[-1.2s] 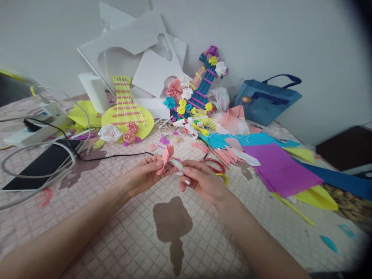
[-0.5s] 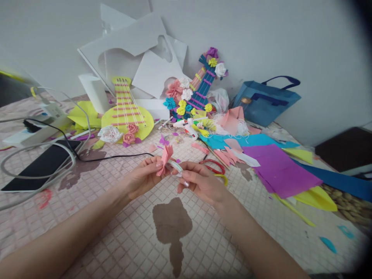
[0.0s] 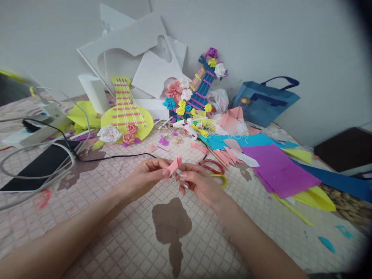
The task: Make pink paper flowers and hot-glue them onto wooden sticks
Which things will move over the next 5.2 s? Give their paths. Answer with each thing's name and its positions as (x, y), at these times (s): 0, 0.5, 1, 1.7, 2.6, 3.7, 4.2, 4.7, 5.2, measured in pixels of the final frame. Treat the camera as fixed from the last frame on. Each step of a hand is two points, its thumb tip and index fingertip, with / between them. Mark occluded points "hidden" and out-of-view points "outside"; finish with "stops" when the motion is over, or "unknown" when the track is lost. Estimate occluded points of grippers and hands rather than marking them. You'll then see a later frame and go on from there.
folded pink paper flower: (174, 167) (161, 157) (165, 160) (172, 166) (169, 165) (161, 157) (161, 156) (162, 159) (163, 159)
white tape roll: (178, 173) (173, 167) (174, 168) (177, 172) (176, 171) (172, 167) stops
left hand: (170, 172)/(167, 177) (161, 161)/(161, 164) (164, 163)/(163, 168) (170, 171)/(166, 177) (166, 170)/(163, 176) (160, 162)/(163, 162) (160, 162)/(161, 163) (161, 164)/(167, 161) (162, 164)/(162, 165)

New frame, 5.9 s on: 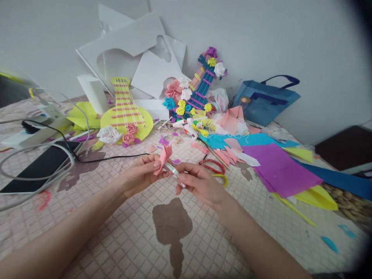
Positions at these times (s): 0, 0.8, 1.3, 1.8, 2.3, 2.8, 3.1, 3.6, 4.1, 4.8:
right hand: (178, 177)/(174, 174) (178, 177)/(174, 176) (180, 178)/(176, 178) (179, 180)/(174, 177) (179, 184)/(175, 179) (179, 181)/(174, 178) (177, 181)/(175, 179) (178, 178)/(175, 178) (180, 181)/(176, 178) (177, 178)/(173, 176)

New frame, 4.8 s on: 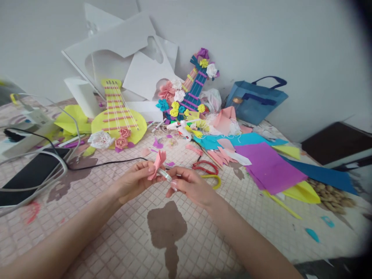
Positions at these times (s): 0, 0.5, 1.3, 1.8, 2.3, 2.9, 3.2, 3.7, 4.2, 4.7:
left hand: (156, 168)/(153, 175) (154, 167)/(159, 164) (156, 168)/(154, 174) (157, 167)/(154, 178) (157, 168)/(153, 178) (157, 168)/(154, 179) (157, 171)/(154, 178) (159, 171)/(152, 182) stops
right hand: (170, 183)/(166, 181) (171, 181)/(165, 180) (171, 179)/(167, 181) (172, 179)/(168, 182) (172, 178)/(167, 182) (170, 181)/(167, 185) (170, 182)/(166, 184) (171, 185)/(167, 187) (172, 186)/(167, 188) (171, 190)/(165, 188)

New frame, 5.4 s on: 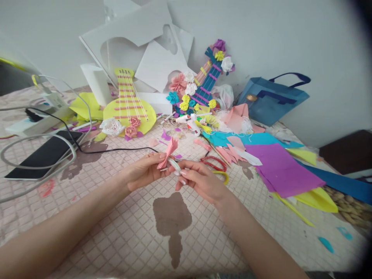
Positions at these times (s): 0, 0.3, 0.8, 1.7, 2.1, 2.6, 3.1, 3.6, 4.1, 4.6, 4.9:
left hand: (167, 156)/(165, 161) (166, 156)/(164, 160) (167, 155)/(161, 163) (169, 156)/(163, 169) (168, 156)/(162, 167) (170, 158)/(163, 168) (169, 158)/(163, 167) (168, 157)/(164, 165) (168, 157)/(163, 165) (166, 152)/(167, 155) (168, 161)/(162, 167)
right hand: (180, 173)/(173, 173) (180, 169)/(173, 172) (181, 166)/(176, 173) (182, 171)/(178, 175) (184, 168)/(175, 166) (181, 172)/(175, 169) (182, 174)/(175, 171) (181, 171)/(175, 169) (182, 170)/(177, 168) (177, 171)/(173, 163) (184, 167)/(177, 162)

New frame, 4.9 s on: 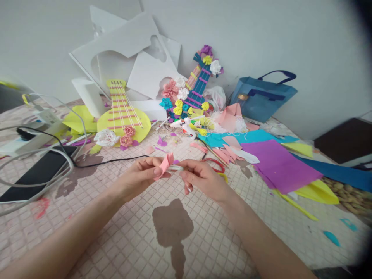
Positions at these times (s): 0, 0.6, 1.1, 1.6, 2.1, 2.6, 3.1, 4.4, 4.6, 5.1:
folded pink paper flower: (165, 164) (182, 189) (185, 197) (185, 201) (171, 171) (166, 166) (161, 164) (165, 178) stops
white tape roll: (175, 168) (179, 174) (179, 171) (182, 175) (174, 162) (170, 174) (165, 177) (168, 188) stops
left hand: (162, 170)/(158, 176) (174, 190)/(174, 192) (178, 198)/(177, 200) (177, 202)/(177, 204) (166, 175)/(162, 180) (164, 171)/(161, 176) (158, 169)/(155, 176) (162, 181)/(158, 188) (161, 180)/(157, 187) (164, 181)/(161, 188)
right hand: (180, 173)/(173, 169) (185, 172)/(179, 171) (184, 171)/(176, 162) (186, 172)/(181, 167) (183, 167)/(183, 166) (172, 179)/(173, 177) (170, 183)/(167, 183) (171, 197)/(165, 195) (167, 194)/(162, 193) (168, 193)/(164, 194)

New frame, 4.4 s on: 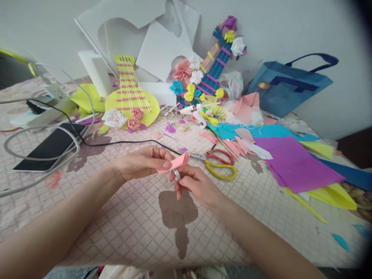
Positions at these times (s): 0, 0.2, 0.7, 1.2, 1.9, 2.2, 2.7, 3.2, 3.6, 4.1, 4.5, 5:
folded pink paper flower: (176, 163) (174, 162) (176, 164) (172, 153) stops
left hand: (172, 166)/(168, 172) (171, 165)/(166, 171) (174, 166)/(170, 173) (170, 156)/(160, 167) (174, 158)/(170, 167) (174, 158)/(172, 169) (175, 159)/(170, 168) (173, 157)/(175, 166) (174, 160)/(169, 167) (174, 160)/(167, 167) (174, 160)/(169, 166) (174, 159)/(178, 165)
right hand: (179, 183)/(173, 180) (176, 179)/(171, 178) (176, 179)/(172, 180) (179, 174)/(173, 176) (179, 171)/(175, 173) (179, 171)/(175, 173) (182, 175)/(175, 173) (181, 172)/(171, 165) (183, 177)/(174, 173) (181, 175)/(172, 170) (182, 176)/(173, 172) (182, 178)/(173, 175)

